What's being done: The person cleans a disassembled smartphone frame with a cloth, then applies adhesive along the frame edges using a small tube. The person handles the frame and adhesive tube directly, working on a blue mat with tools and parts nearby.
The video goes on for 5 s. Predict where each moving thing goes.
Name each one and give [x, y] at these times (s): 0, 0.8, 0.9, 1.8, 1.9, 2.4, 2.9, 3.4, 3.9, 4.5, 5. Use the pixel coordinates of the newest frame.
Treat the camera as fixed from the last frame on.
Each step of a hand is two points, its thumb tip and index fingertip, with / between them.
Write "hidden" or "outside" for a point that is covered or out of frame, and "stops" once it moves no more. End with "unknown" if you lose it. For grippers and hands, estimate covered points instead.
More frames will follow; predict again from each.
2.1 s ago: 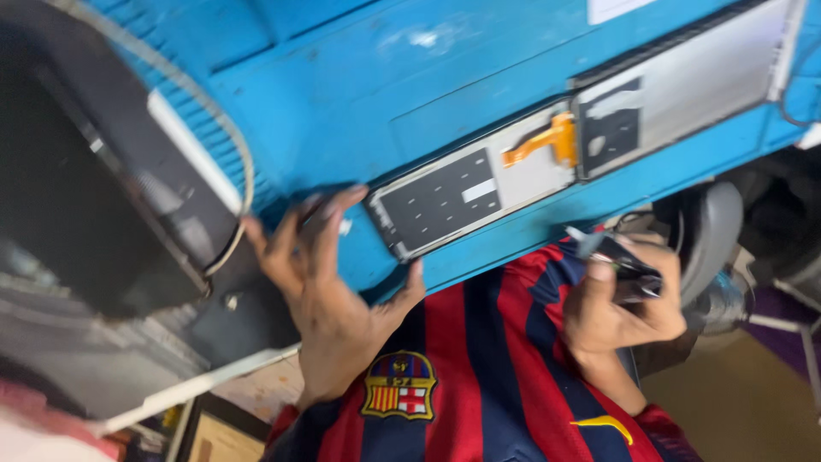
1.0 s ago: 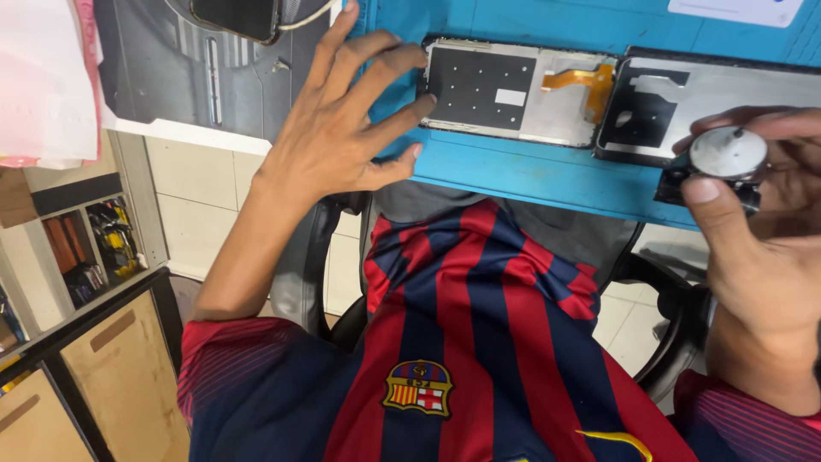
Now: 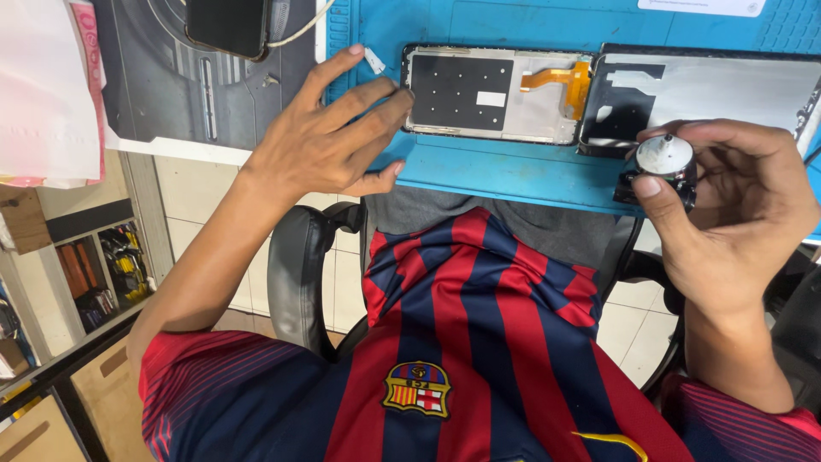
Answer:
black adhesive tube: [659, 171] [659, 165] [657, 162] [647, 152] [646, 151] [645, 149] [652, 150] [655, 148] [700, 81] outside outside
left hand: [398, 157]/[383, 120] [389, 173]/[373, 133] [381, 165]/[369, 113] [373, 176]/[381, 93] [379, 168]/[380, 78] [375, 181]/[382, 90] [411, 190]/[420, 97] [328, 154]/[333, 60] [386, 180]/[322, 103] [381, 185]/[314, 119] [377, 173]/[302, 110]
right hand: [640, 172]/[691, 140] [644, 169]/[695, 136] [645, 169]/[698, 134] [642, 156]/[697, 120] [640, 155]/[696, 119] [640, 154]/[693, 121] [643, 157]/[700, 121] [650, 157]/[705, 124] [695, 109]/[723, 77] outside outside

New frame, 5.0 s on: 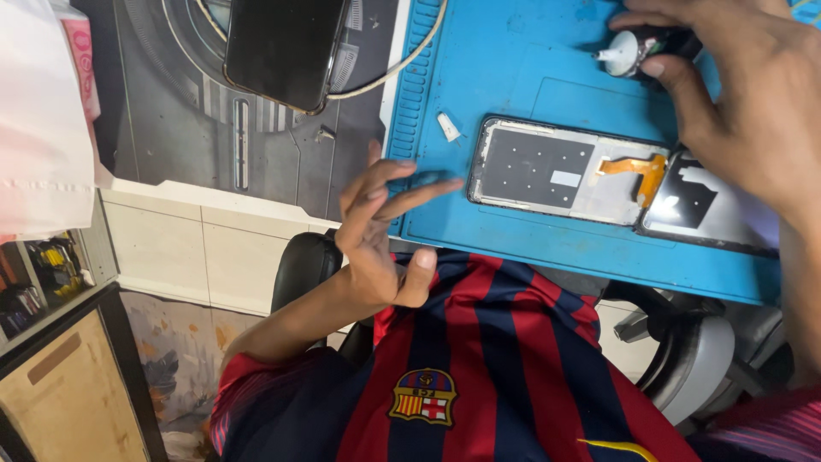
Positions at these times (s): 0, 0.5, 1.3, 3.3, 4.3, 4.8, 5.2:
black adhesive tube: [652, 49] [651, 45] [626, 44] [592, 34] stops
small white tube cap: [448, 126] [451, 129] [517, 52] hidden [525, 49] stops
white tissue cloth: hidden hidden hidden [733, 32] outside [591, 74] [597, 163]
left hand: [435, 243]/[381, 191] [451, 146]/[477, 62] [521, 69]/outside outside outside unknown
right hand: [661, 62]/[650, 16] [643, 68]/[632, 30] [621, 67]/[613, 31] outside outside outside unknown

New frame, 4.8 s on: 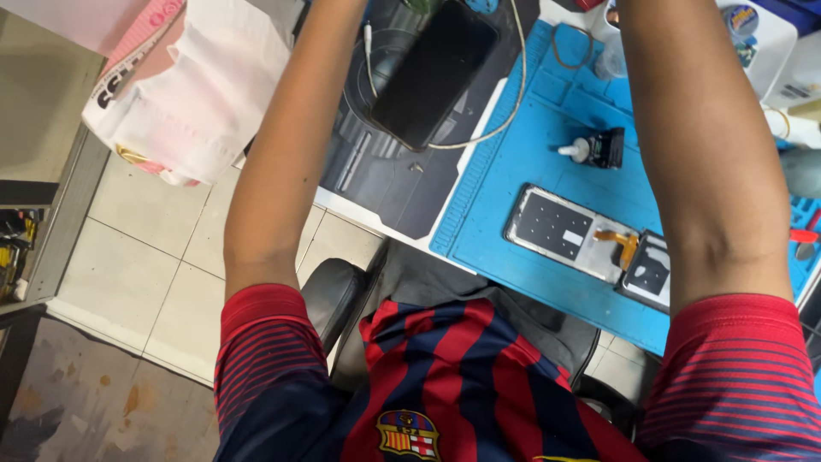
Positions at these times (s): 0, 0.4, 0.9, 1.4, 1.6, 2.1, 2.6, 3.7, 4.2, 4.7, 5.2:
white tissue cloth: [593, 154] [588, 205] [581, 263] [532, 237] [523, 250] [514, 249] [517, 239] [625, 239] [607, 289] [586, 273] [617, 277]

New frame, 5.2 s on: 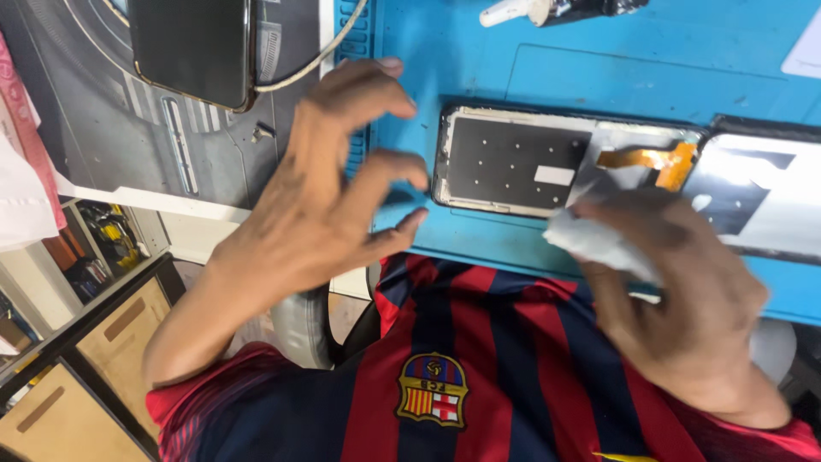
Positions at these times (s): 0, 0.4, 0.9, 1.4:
white tissue cloth: [595, 240] [673, 35] [666, 38] [666, 38]
left hand: [419, 198]/[401, 176] [374, 158]/[364, 157] [391, 171]/[357, 94] [432, 238]/[388, 99]
right hand: [582, 232]/[592, 196] [713, 110]/[781, 36] outside [572, 268]/[547, 236]

